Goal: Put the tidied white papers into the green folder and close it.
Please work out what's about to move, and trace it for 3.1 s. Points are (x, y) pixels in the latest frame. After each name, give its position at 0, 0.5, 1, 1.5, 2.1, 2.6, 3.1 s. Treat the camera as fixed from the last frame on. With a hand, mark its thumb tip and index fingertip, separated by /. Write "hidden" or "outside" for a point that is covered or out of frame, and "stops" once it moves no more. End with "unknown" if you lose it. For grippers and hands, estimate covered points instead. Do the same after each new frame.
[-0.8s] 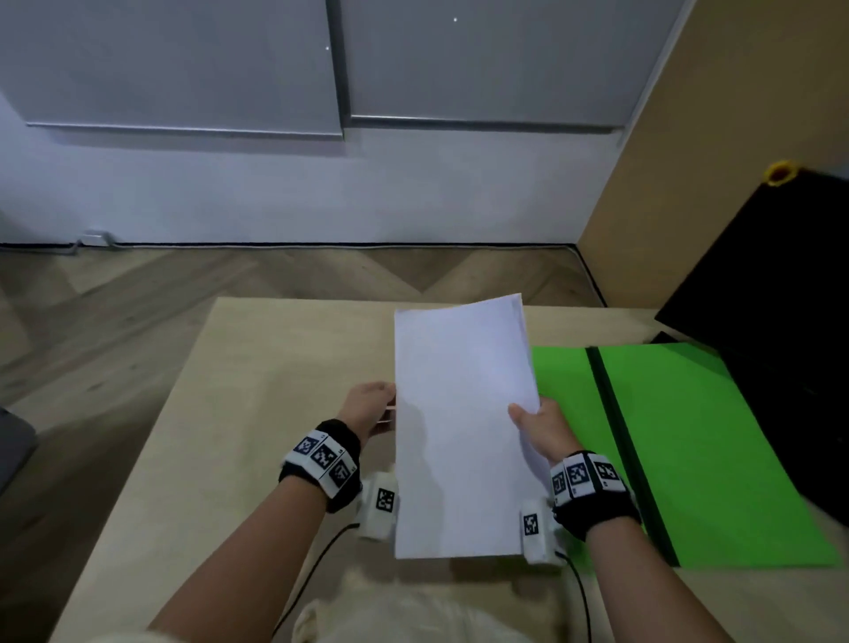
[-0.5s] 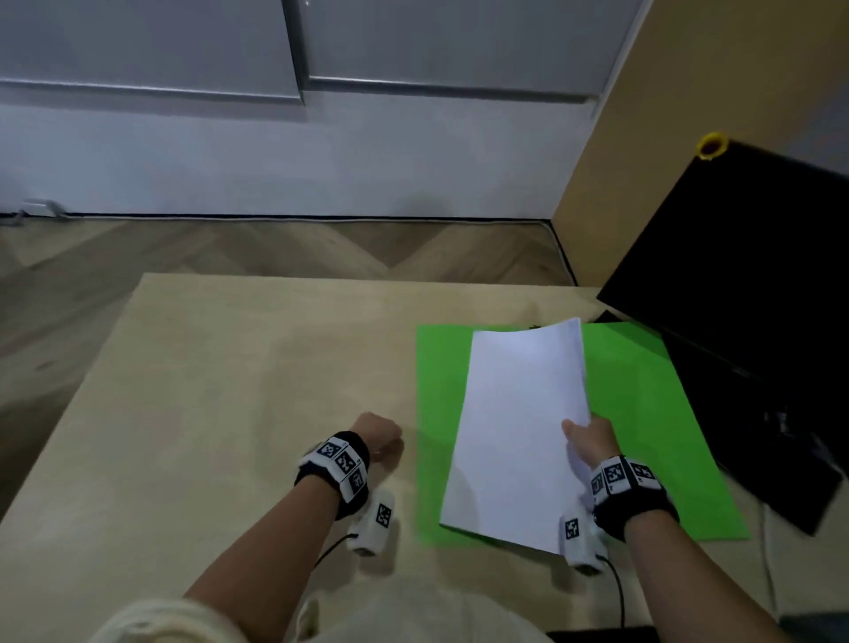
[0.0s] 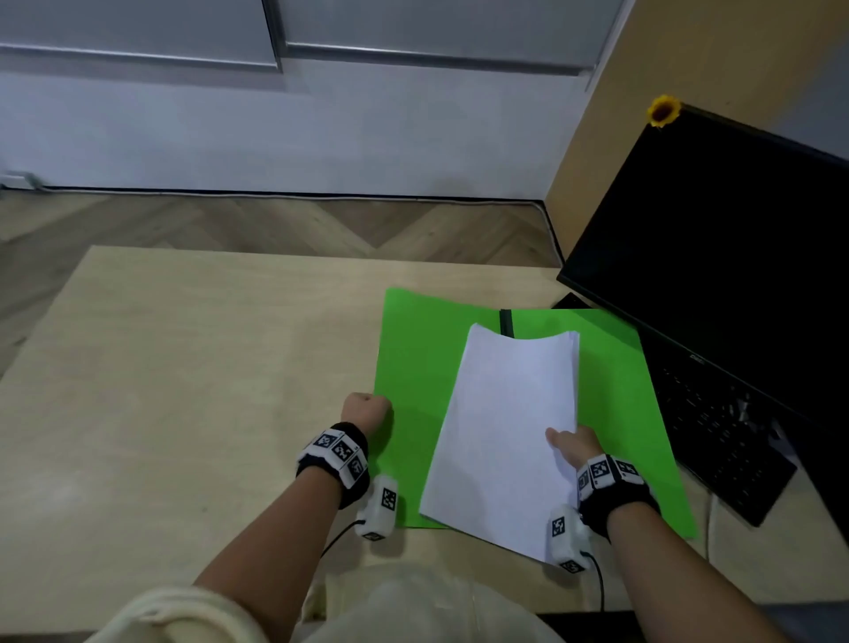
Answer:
stack of white papers: (508, 435) (501, 410) (403, 402) (405, 400) hidden hidden hidden
green folder with black spine: (520, 411) (423, 401) (337, 399) (330, 402) (416, 397) (416, 403) (342, 379)
left hand: (381, 412)/(383, 410) (282, 369)/(291, 336) (205, 365)/(211, 322) (236, 355)/(262, 353) (351, 405)/(347, 401) (348, 419)/(344, 411) (265, 397)/(266, 386)
right hand: (550, 433)/(580, 437) (544, 410)/(552, 408) (449, 388)/(467, 381) (428, 353)/(450, 341) (472, 391)/(479, 360) (481, 428)/(487, 428) (392, 402)/(398, 401)

